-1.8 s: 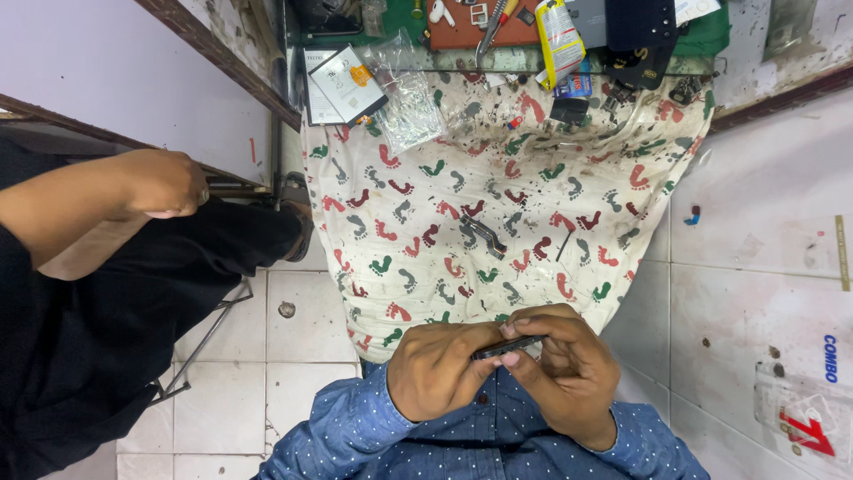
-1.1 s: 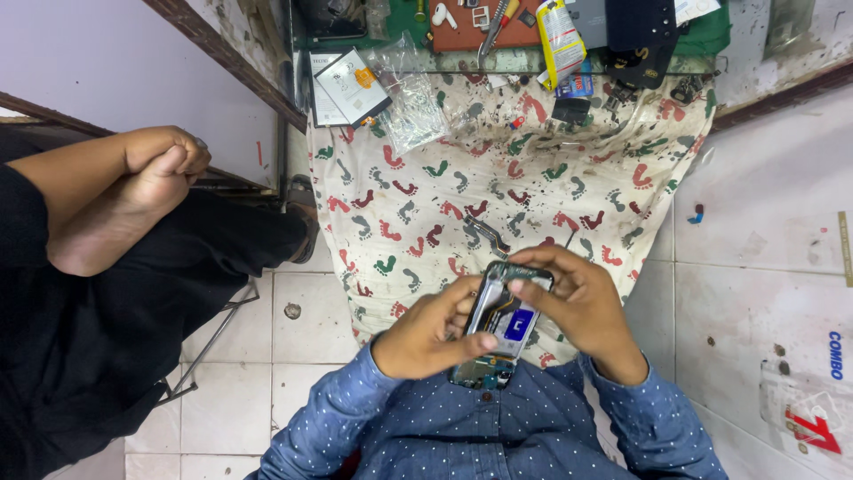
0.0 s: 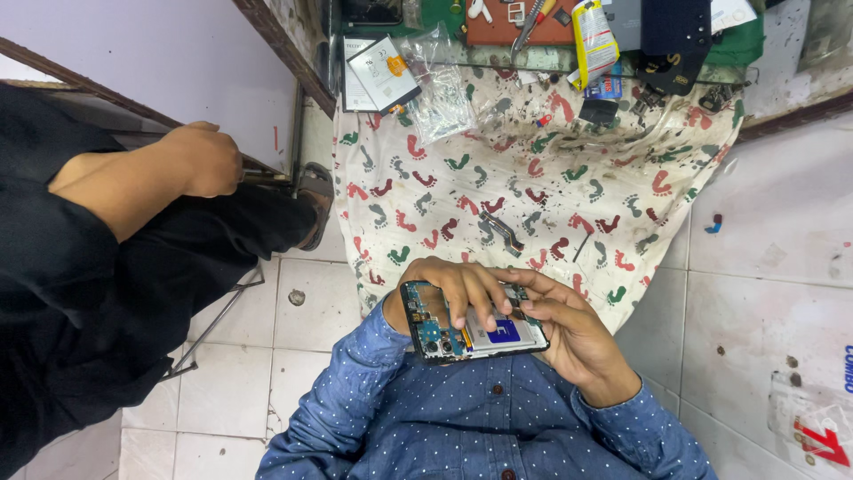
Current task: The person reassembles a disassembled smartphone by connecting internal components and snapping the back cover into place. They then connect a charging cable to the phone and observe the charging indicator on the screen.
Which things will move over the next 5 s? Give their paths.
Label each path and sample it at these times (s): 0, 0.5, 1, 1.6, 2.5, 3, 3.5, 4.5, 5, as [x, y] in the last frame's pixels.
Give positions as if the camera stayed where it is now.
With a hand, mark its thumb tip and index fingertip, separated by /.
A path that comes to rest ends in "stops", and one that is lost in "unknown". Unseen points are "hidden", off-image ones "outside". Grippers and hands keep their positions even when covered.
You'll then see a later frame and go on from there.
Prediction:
opened smartphone body: [473, 321] [464, 315] [427, 258] [418, 245] [446, 268] [447, 282] [449, 284] [467, 301] [470, 304]
dark blue phone back frame: hidden hidden hidden outside [565, 388] [563, 354] [565, 310] [491, 287] [492, 290]
left hand: [450, 327]/[452, 325] [441, 338]/[435, 308] [374, 224]/[425, 188] [359, 204]/[434, 172] [389, 223]/[471, 192] [389, 242]/[474, 204] [394, 250]/[476, 207] [431, 262]/[477, 226] [439, 265]/[484, 229]
right hand: [529, 306]/[503, 278] [516, 310]/[493, 291] [620, 89]/[623, 68] outside [588, 357]/[554, 309] [623, 350]/[549, 323] [612, 322]/[569, 282] [484, 330]/[481, 285] [485, 338]/[480, 291]

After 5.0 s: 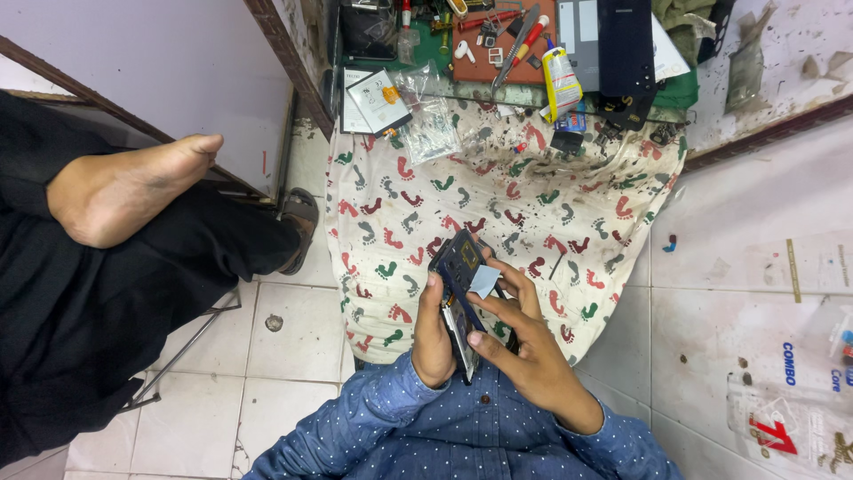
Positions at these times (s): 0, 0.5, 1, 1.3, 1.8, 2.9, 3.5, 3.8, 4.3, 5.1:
opened smartphone body: [457, 311] [461, 314] [465, 314] [467, 315] [470, 319] [471, 322] [473, 320] [470, 310] [460, 301] [465, 299]
dark blue phone back frame: [477, 297] [484, 300] [486, 300] [488, 298] [496, 301] [490, 306] [495, 302] [487, 292] [479, 280] [484, 278]
left hand: [430, 274]/[468, 244] [437, 274]/[476, 245] [442, 274]/[479, 244] [448, 275]/[479, 246] [456, 274]/[497, 253] [438, 280]/[491, 253] [443, 279]/[491, 253] [436, 261]/[489, 235] [424, 248]/[485, 234] [429, 247]/[486, 229]
right hand: [472, 339]/[466, 299] [489, 341]/[472, 300] [488, 342]/[473, 302] [490, 343]/[475, 301] [495, 341]/[480, 301] [493, 351]/[482, 310] [491, 345]/[483, 308] [484, 330]/[476, 291] [479, 314]/[473, 273] [486, 310]/[478, 272]

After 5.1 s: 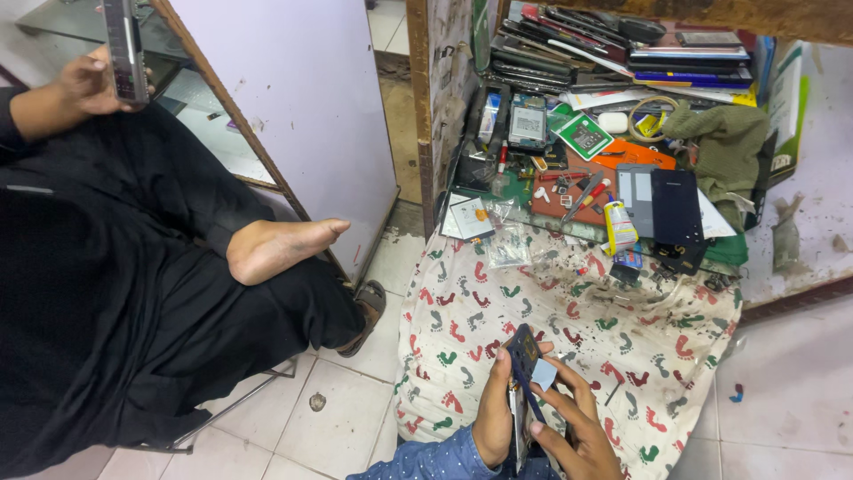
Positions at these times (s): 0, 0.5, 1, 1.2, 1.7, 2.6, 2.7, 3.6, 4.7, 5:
opened smartphone body: [520, 405] [525, 412] [520, 408] [521, 407] [522, 409] [511, 401] [511, 401] [515, 394] [507, 385] [509, 388]
dark blue phone back frame: [537, 392] [543, 399] [536, 400] [537, 400] [535, 402] [523, 396] [523, 397] [525, 395] [511, 382] [512, 384]
left hand: [495, 350]/[545, 346] [500, 355]/[546, 350] [488, 358]/[535, 341] [491, 357]/[539, 340] [495, 363]/[539, 345] [483, 368]/[515, 331] [481, 369]/[515, 331] [490, 379]/[512, 330] [469, 381]/[471, 328] [473, 395]/[470, 334]
right hand: [534, 428]/[530, 389] [540, 435]/[532, 394] [538, 440]/[531, 394] [539, 440]/[531, 396] [536, 443]/[529, 399] [527, 445]/[516, 399] [527, 444]/[517, 400] [519, 441]/[517, 403] [530, 432]/[529, 400] [532, 427]/[532, 403]

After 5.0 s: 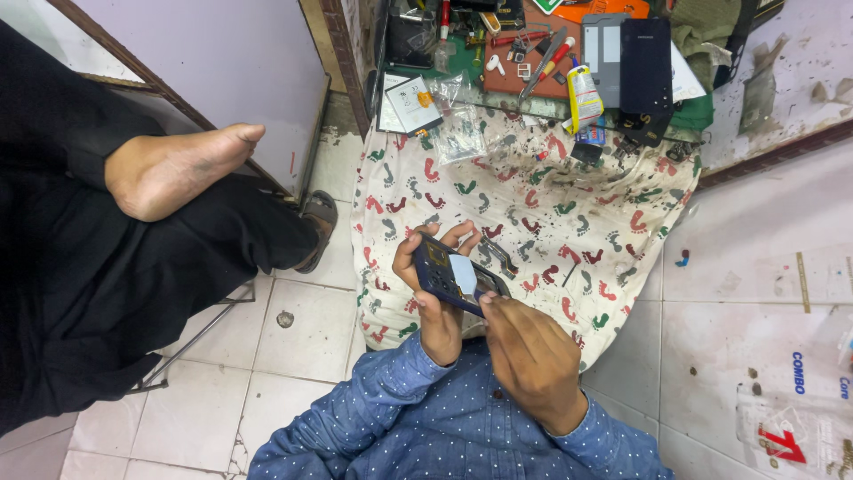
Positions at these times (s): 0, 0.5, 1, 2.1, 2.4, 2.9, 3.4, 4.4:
opened smartphone body: [464, 284] [480, 304] [508, 317] [509, 314] [508, 312] [507, 316] [507, 315] [516, 314]
dark blue phone back frame: [467, 280] [480, 304] [508, 317] [509, 314] [508, 312] [507, 316] [507, 315] [516, 314]
left hand: [421, 300]/[414, 232] [458, 365]/[433, 275] [479, 327]/[486, 316] [494, 331]/[489, 315] [491, 325]/[490, 314] [492, 327]/[487, 313] [498, 327]/[491, 311] [504, 328]/[499, 316]
right hand: [493, 319]/[490, 297] [518, 319]/[508, 309] [537, 329]/[527, 319] [536, 325]/[534, 313] [533, 323]/[532, 308] [529, 330]/[525, 323] [521, 327]/[526, 320] [535, 325]/[540, 323]

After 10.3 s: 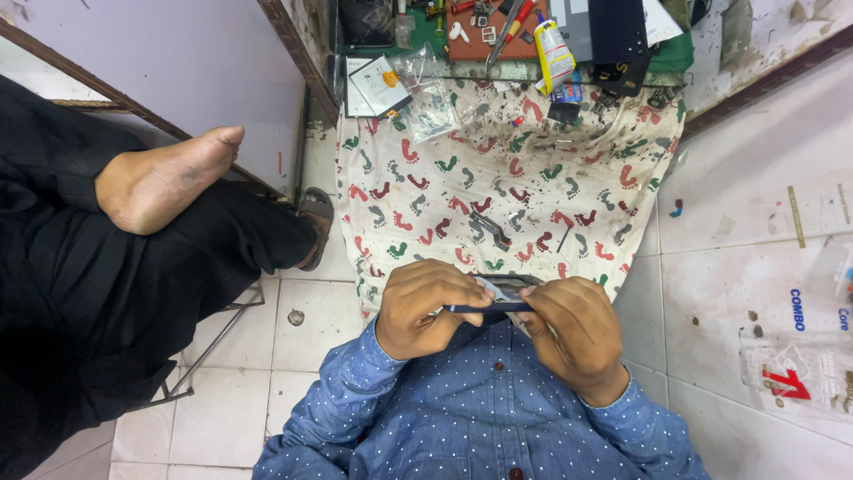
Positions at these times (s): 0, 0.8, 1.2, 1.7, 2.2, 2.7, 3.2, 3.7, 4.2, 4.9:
opened smartphone body: [498, 295] [506, 298] [506, 297] [499, 287] [486, 297] [487, 294] [488, 286] [467, 278] [476, 281] [476, 280]
dark blue phone back frame: [498, 295] [506, 298] [506, 297] [499, 287] [486, 297] [487, 297] [492, 287] [469, 275] [479, 282] [476, 281]
left hand: [484, 315]/[480, 301] [462, 315]/[479, 310] [452, 309]/[479, 302] [465, 304]/[483, 294] [472, 300]/[476, 283] [479, 308]/[480, 290] [468, 295]/[477, 276] [475, 292]/[487, 277] [439, 285]/[450, 270] [454, 289]/[458, 275]
right hand: [519, 307]/[530, 295] [528, 322]/[524, 304] [533, 313]/[522, 301] [514, 312]/[506, 297] [514, 307]/[523, 287] [500, 309]/[515, 294] [509, 310]/[530, 280] [510, 298]/[511, 291] [517, 296]/[529, 282] [494, 290]/[502, 274]

